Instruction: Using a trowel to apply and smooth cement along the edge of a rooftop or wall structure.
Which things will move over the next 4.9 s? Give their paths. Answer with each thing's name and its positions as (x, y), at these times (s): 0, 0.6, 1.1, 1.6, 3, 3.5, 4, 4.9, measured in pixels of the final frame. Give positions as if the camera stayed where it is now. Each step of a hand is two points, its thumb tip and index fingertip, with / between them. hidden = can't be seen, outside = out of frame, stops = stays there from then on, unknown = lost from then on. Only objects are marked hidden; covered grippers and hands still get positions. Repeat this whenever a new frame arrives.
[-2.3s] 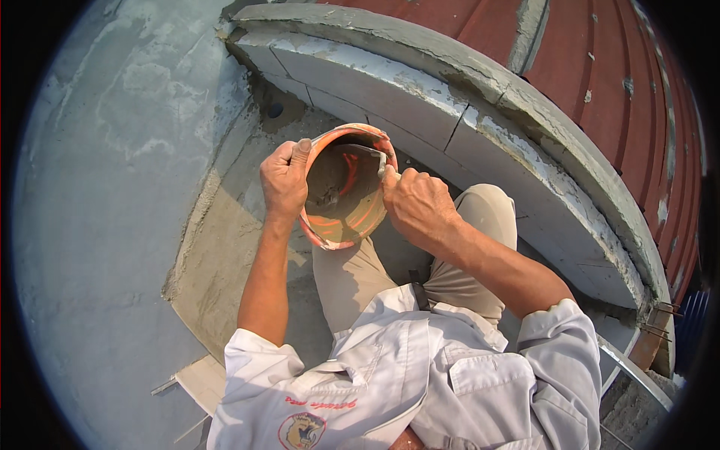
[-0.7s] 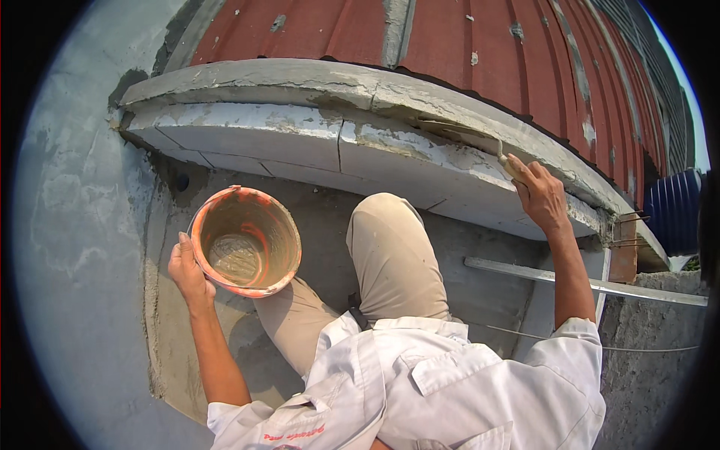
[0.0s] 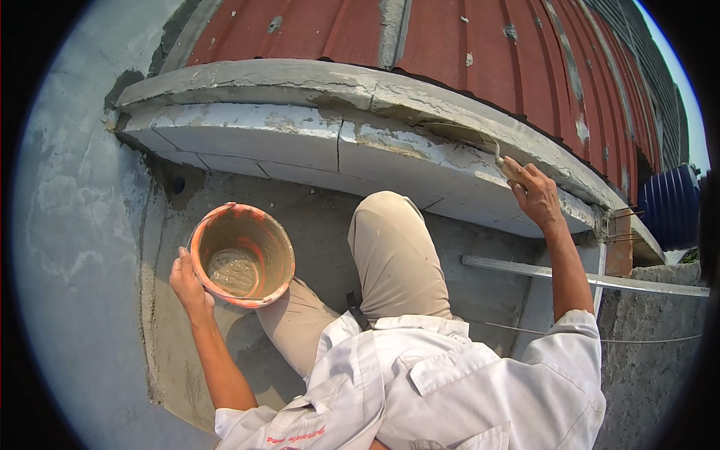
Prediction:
wooden-handled metal trowel: (472, 136) (467, 134) (461, 143) (459, 134) (440, 219) (432, 194) (477, 194) (480, 125)
left hand: (181, 248)/(194, 254) (185, 244)/(198, 247) (187, 244)/(200, 249) (184, 248)/(198, 253) (172, 261)/(185, 270) (173, 259)/(186, 269) (176, 254)/(189, 262) (173, 262)/(186, 270)
right hand: (515, 183)/(507, 157) (509, 181)/(501, 157) (501, 191)/(493, 167) (499, 182)/(493, 157) (438, 251)/(448, 244) (437, 236)/(436, 243) (494, 231)/(500, 213) (520, 145)/(527, 140)

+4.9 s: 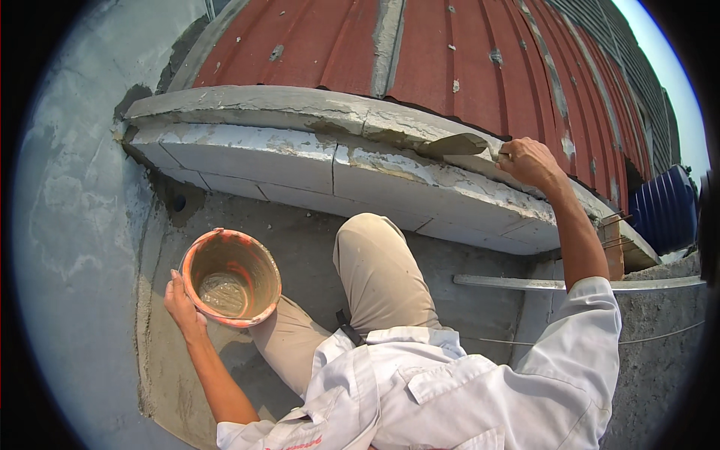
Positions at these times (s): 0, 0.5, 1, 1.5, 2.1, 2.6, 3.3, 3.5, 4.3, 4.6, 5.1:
orange plastic bucket: (231, 278) (231, 273) (236, 271) (241, 269) (240, 262) (249, 277) (254, 282) (251, 284) (261, 281) (264, 283) (257, 280)
wooden-handled metal trowel: (464, 145) (464, 171) (449, 178) (444, 173) (386, 165) (256, 252) (251, 270) (268, 291) (266, 259) (278, 292) (267, 303)
left hand: (174, 271)/(186, 280) (173, 267)/(186, 277) (178, 261)/(190, 272) (182, 260)/(194, 268) (177, 253)/(192, 263) (189, 259)/(199, 279) (199, 259)/(210, 277) (195, 261)/(205, 281) (217, 251)/(223, 275) (221, 254)/(228, 277) (207, 260)/(217, 283)
right hand: (501, 162)/(508, 157) (506, 199)/(510, 186) (482, 187)/(488, 189) (476, 183)/(486, 189) (440, 201)/(449, 193) (305, 279)/(290, 263) (306, 293)/(281, 274) (319, 303)/(297, 286) (312, 287)/(299, 268) (315, 303)/(318, 302) (305, 311)/(299, 311)

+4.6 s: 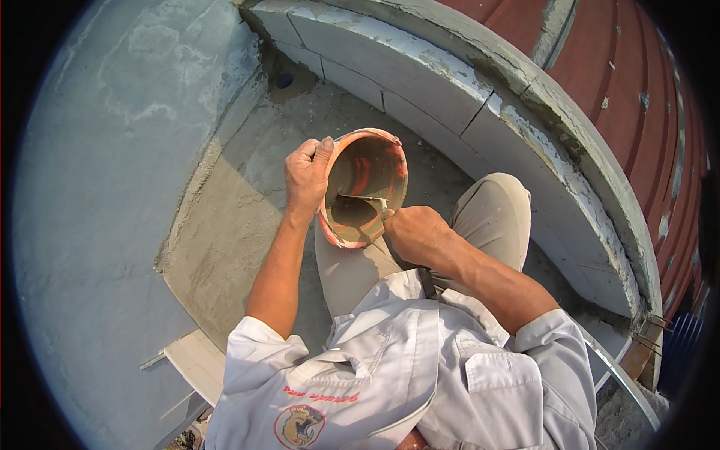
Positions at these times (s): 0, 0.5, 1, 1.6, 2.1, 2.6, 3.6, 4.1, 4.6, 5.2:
orange plastic bucket: (362, 188) (357, 183) (349, 144) (347, 158) (347, 160) (346, 159) (348, 157) (346, 158) (345, 158) (339, 162)
wooden-handled metal trowel: (369, 204) (354, 210) (463, 142) (599, 186) (601, 187) (596, 194) (599, 193) (596, 185) (599, 177) (609, 167)
left hand: (329, 139)/(325, 166) (311, 139)/(310, 167) (271, 120)/(290, 127) (285, 128)/(297, 140) (285, 128)/(295, 143) (286, 128)/(296, 140) (288, 126)/(299, 138) (286, 128)/(296, 137) (286, 128)/(294, 142) (275, 135)/(285, 149)
right hand: (401, 233)/(404, 233) (392, 236)/(383, 233) (520, 222)/(495, 200) (603, 248)/(613, 224) (603, 247)/(612, 223) (599, 249)/(610, 224) (599, 247)/(609, 225) (597, 243)/(609, 222) (599, 244)/(612, 230) (632, 218)/(636, 212)

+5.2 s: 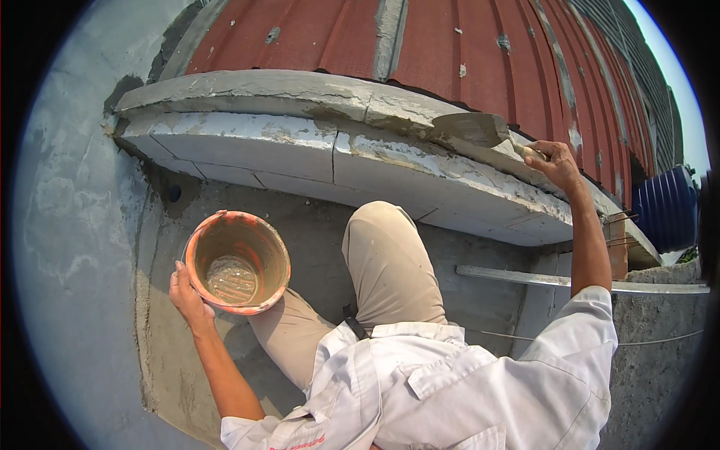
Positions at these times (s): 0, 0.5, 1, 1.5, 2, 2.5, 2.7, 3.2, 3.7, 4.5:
wooden-handled metal trowel: (481, 132) (460, 132) (493, 103) (444, 121) (476, 152) (473, 163) (469, 154) (462, 144) (478, 146) (305, 235)
left hand: (177, 263)/(190, 271) (179, 262)/(192, 270) (175, 272)/(187, 277) (188, 248)/(199, 257) (185, 252)/(197, 258) (186, 252)/(198, 260) (185, 251)/(197, 259) (185, 253)/(197, 262) (181, 258)/(193, 265) (179, 253)/(194, 266)
right hand: (526, 162)/(529, 153) (506, 118)/(495, 110) (527, 102)/(524, 97) (491, 154)/(498, 146) (504, 181)/(508, 162) (500, 195)/(504, 178) (496, 185)/(499, 171) (487, 171)/(490, 156) (505, 185)/(512, 175) (373, 272)/(366, 252)

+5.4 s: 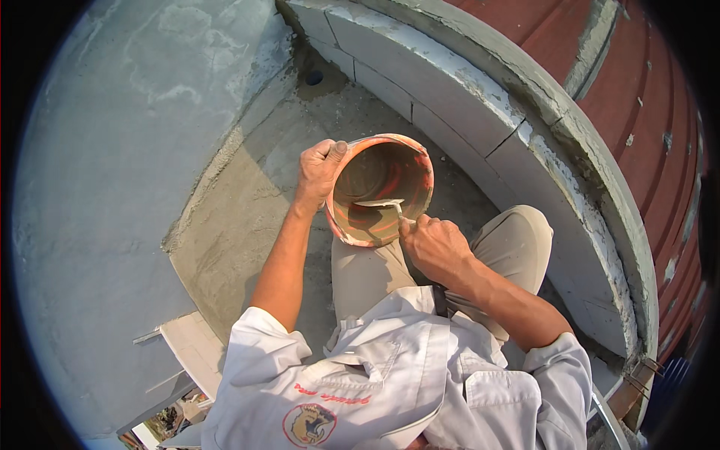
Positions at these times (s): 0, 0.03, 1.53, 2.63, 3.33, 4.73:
orange plastic bucket: (379, 190) (379, 191) (367, 168) (358, 172) (359, 171) (324, 187)
wooden-handled metal trowel: (387, 204) (388, 203) (541, 114) (521, 99) (524, 97) (454, 153)
left hand: (342, 141)/(340, 162) (343, 142)/(341, 163) (316, 140)/(321, 158) (305, 141)/(311, 160) (298, 139)/(309, 154) (265, 161)/(276, 172)
right hand: (416, 242)/(407, 220) (422, 238)/(414, 217) (556, 176)/(558, 146) (536, 161)/(536, 132) (528, 170)/(534, 137) (430, 191)/(446, 188)

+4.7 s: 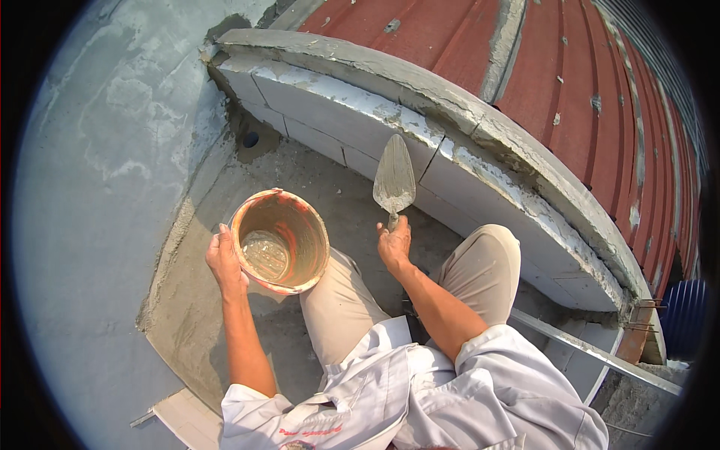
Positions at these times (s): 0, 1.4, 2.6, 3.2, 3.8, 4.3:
orange plastic bucket: (279, 242) (268, 249) (286, 237) (293, 234) (307, 234) (327, 242)
wooden-handled metal trowel: (394, 184) (456, 112) (467, 126) (438, 143) (344, 244) (350, 229)
left hand: (221, 225)/(233, 234) (205, 242)/(217, 247) (224, 222)/(236, 231) (228, 215)/(239, 227) (250, 198)/(257, 220) (289, 199)/(290, 222)
right hand: (379, 225)/(393, 219) (501, 140)/(502, 123) (508, 133)/(495, 113) (493, 166)/(481, 135) (406, 251)/(398, 230) (379, 229)/(384, 224)

